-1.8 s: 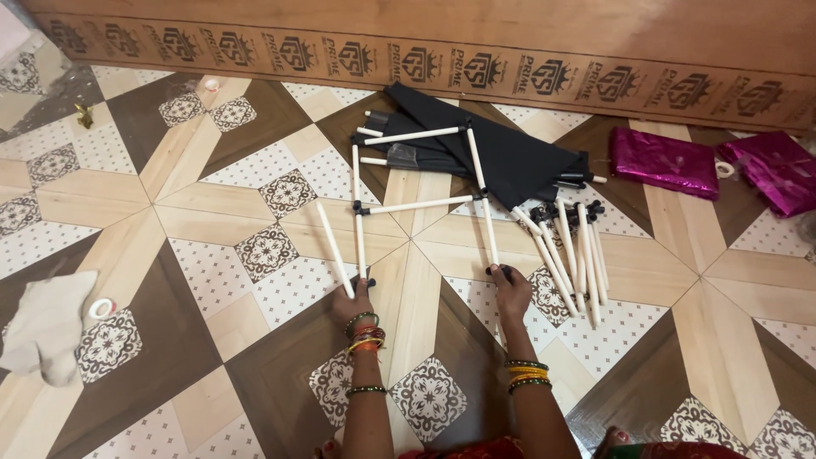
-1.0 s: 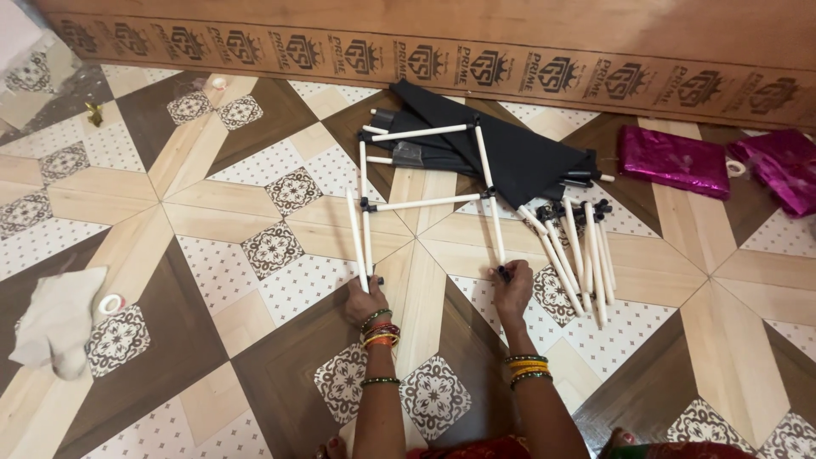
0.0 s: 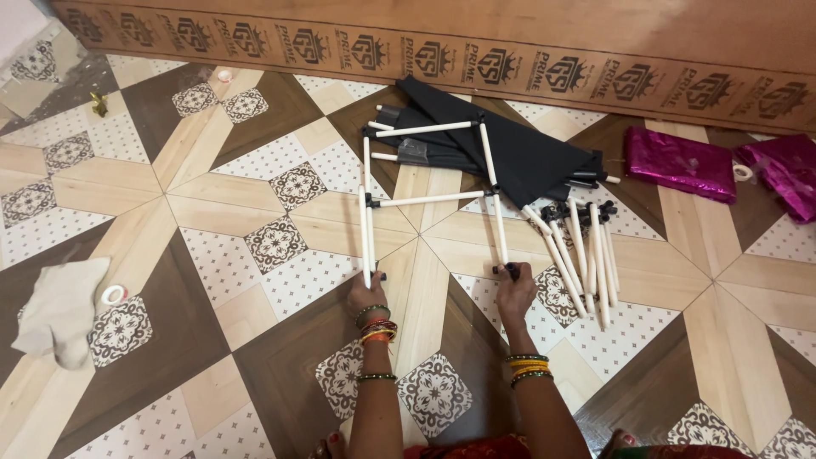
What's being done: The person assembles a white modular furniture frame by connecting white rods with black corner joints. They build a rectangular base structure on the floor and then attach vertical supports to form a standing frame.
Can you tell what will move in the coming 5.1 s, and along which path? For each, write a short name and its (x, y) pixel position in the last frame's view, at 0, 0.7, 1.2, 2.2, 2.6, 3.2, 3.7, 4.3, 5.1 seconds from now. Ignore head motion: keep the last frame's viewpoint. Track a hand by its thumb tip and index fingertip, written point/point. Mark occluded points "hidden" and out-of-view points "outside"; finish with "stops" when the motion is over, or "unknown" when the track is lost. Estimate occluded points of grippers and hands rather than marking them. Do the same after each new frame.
white rod: (365, 237) (369, 234) (366, 235) (426, 236) (443, 279) (444, 272) (442, 273) (442, 276) (431, 282)
left hand: (378, 273)/(370, 275) (378, 271)/(367, 277) (377, 273)/(369, 278) (442, 296)/(439, 290) (379, 279)/(366, 278) (378, 284)/(370, 288) (389, 287)/(371, 270) (493, 273)/(501, 266) (484, 277)/(488, 272)
right hand: (502, 265)/(508, 269) (501, 266)/(509, 271) (502, 266)/(509, 271) (432, 264)/(431, 242) (441, 284)/(428, 273) (424, 279)/(421, 275) (457, 265)/(471, 248) (519, 260)/(516, 262) (504, 269)/(504, 266)

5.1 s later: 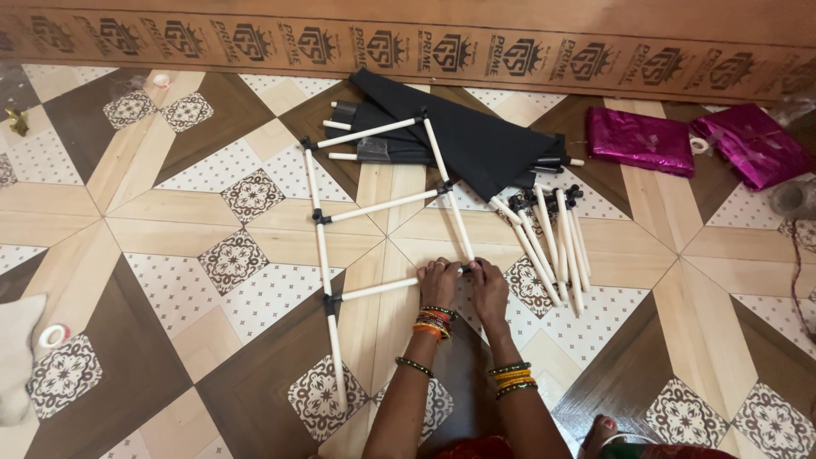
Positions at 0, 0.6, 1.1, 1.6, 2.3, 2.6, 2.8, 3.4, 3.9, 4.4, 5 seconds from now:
white rod frame with black joints: (384, 205) (378, 207) (376, 213) (377, 213) (342, 181) (351, 139) (380, 171) (382, 171) (391, 180) (400, 229) (395, 219)
white rod: (402, 283) (391, 287) (394, 289) (393, 291) (385, 278) (387, 260) (395, 268) (396, 269) (421, 284) (409, 329) (408, 327)
left hand: (455, 272)/(460, 266) (444, 283)/(452, 264) (334, 289)/(310, 295) (331, 294)/(318, 295) (302, 282)/(299, 285) (287, 268)/(285, 268) (299, 270)/(289, 266) (335, 284)/(279, 293) (638, 66)/(576, 40) (676, 105)/(606, 179) (645, 107)/(597, 157)
right hand: (474, 263)/(474, 260) (462, 272)/(467, 266) (464, 264)/(462, 275) (465, 264)/(462, 271) (471, 250)/(460, 236) (503, 233)/(481, 214) (495, 237)/(479, 219) (486, 234)/(481, 236) (493, 240)/(488, 244) (506, 230)/(537, 197) (516, 217)/(525, 197)

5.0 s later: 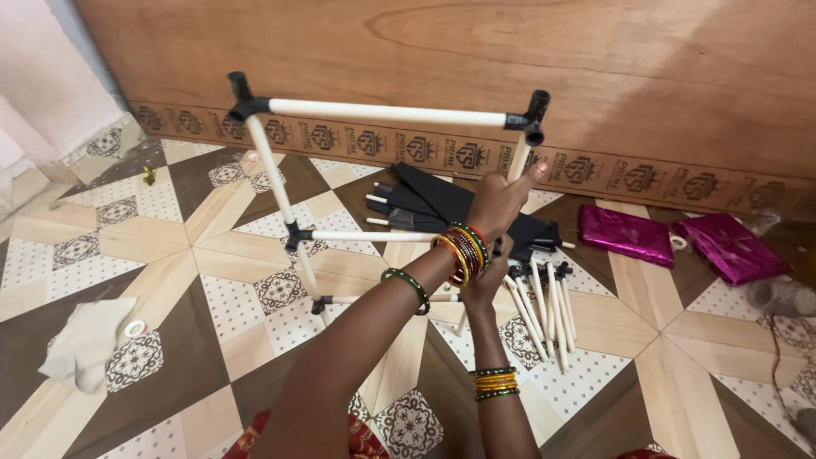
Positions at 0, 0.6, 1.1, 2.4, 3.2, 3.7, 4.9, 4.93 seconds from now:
white rod frame with black joints: (398, 237) (409, 235) (401, 235) (414, 201) (431, 208) (431, 202) (454, 206) (453, 206)
white rod: (395, 300) (406, 297) (394, 298) (407, 266) (419, 269) (422, 267) (438, 273) (437, 273)
left hand: (541, 169)/(522, 200) (483, 123)/(472, 89) (491, 122)/(478, 111) (312, 57)/(292, 47) (342, 49)/(350, 76) (347, 45)/(352, 76) (378, 159)/(372, 182) (379, 163)/(371, 188)
right hand: (478, 241)/(487, 231) (511, 226)/(533, 205) (522, 90)/(526, 66) (560, 49)/(547, 57) (367, 70)/(397, 85) (363, 77)/(395, 77) (382, 160)/(383, 129) (384, 177)/(388, 145)

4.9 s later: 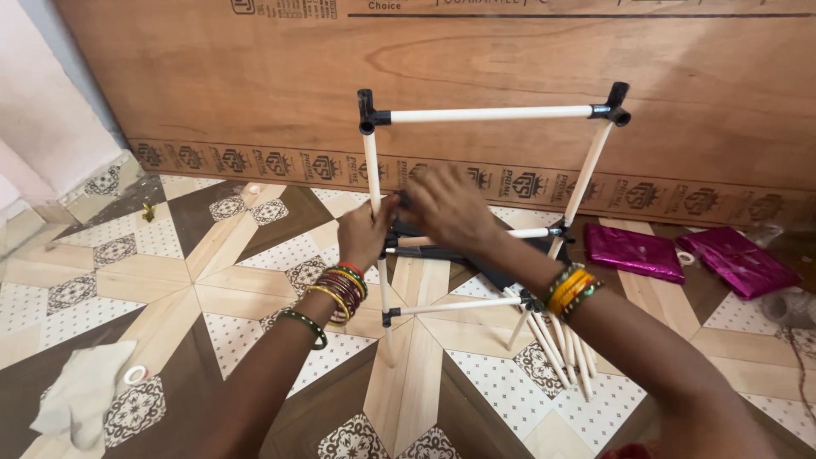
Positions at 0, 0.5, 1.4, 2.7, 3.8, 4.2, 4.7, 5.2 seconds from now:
white rod frame with black joints: (472, 237) (479, 235) (473, 228) (424, 294) (413, 284) (407, 292) (402, 292) (400, 281)
white rod: (459, 305) (459, 304) (461, 306) (448, 365) (421, 353) (417, 361) (415, 357) (413, 343)
left hand: (397, 197)/(388, 221) (399, 209)/(384, 242) (401, 294)/(402, 309) (387, 354)/(393, 382) (486, 349)/(480, 330) (482, 344)/(483, 345) (480, 337)/(475, 331) (450, 325)/(455, 327)
right hand: (406, 212)/(411, 180) (410, 245)/(430, 240) (417, 244)/(423, 236) (407, 372)/(421, 375) (489, 367)/(492, 382) (488, 368)/(487, 389) (485, 367)/(482, 383) (474, 339)/(493, 328)

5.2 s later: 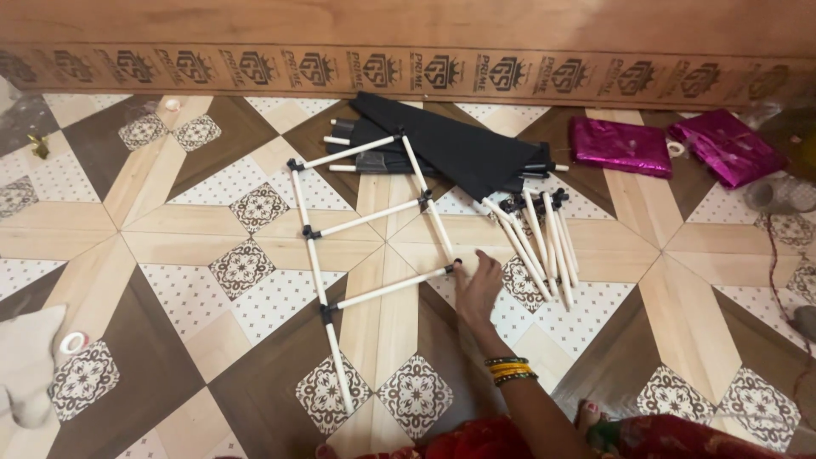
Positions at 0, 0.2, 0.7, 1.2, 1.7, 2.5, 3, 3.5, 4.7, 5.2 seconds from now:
white rod frame with black joints: (369, 219) (369, 219) (369, 219) (361, 224) (311, 233) (294, 232) (293, 235) (261, 240) stops
white rod: (393, 288) (393, 288) (393, 288) (381, 296) (338, 304) (328, 297) (326, 302) (303, 299) (304, 291) (304, 291)
white rod with black joint: hidden hidden hidden hidden hidden hidden hidden hidden (537, 240) (562, 259)
left hand: (428, 269)/(434, 270) (422, 278)/(430, 280) (407, 283)/(416, 288) (397, 276)/(407, 283) (356, 309)/(336, 311) (362, 289)/(345, 277) (392, 275)/(394, 266) (364, 263)/(361, 255) (446, 303)/(421, 290) (447, 335)/(441, 328)
right hand: (457, 269)/(477, 255) (412, 282)/(427, 259) (426, 259)/(448, 240) (439, 264)/(448, 272) (391, 265)/(400, 270) (404, 293)/(413, 291) (409, 296)/(404, 301) (392, 287)/(395, 280) (529, 282)/(538, 261) (514, 299)/(525, 282)

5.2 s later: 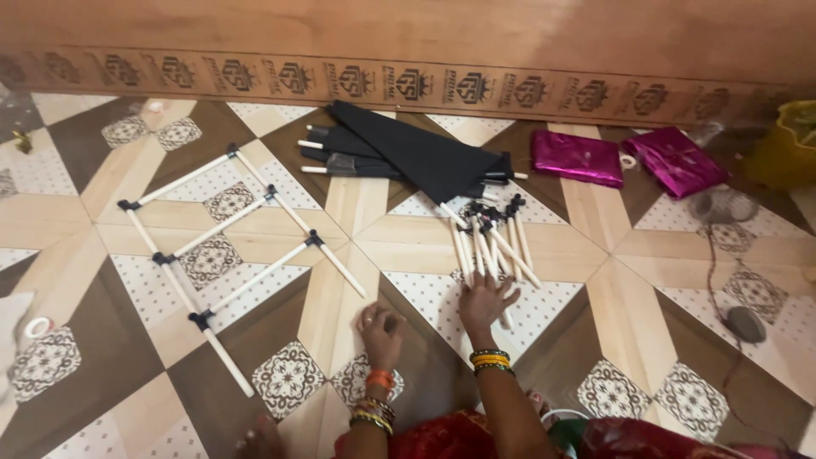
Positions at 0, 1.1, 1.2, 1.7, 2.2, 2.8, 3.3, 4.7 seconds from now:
white rod: (459, 255) (408, 289) (408, 284) stops
white rod with black joint: (478, 254) (425, 289) (425, 284) (423, 283) (406, 267) (419, 269) (412, 253) (393, 263)
white rod: hidden (438, 283) (441, 274) (453, 265) stops
white rod with black joint: (511, 252) (515, 254) (515, 254) (515, 254) (515, 254) (492, 245) (440, 243) (428, 220)
white rod: (495, 278) (479, 270) stops
left hand: (400, 322)/(394, 315) (413, 296)/(410, 300) (412, 291)/(407, 295) (418, 293)/(403, 297) (416, 272)/(410, 263) (431, 261)/(424, 247) (413, 241)/(419, 229) (375, 250)/(403, 252)
right hand: (466, 289)/(477, 273) (449, 309)/(450, 302) (442, 302)/(444, 298) (426, 299)/(433, 293) (479, 266)/(485, 257) (493, 265)/(496, 257) (439, 255)/(439, 248) (421, 246)/(423, 240)

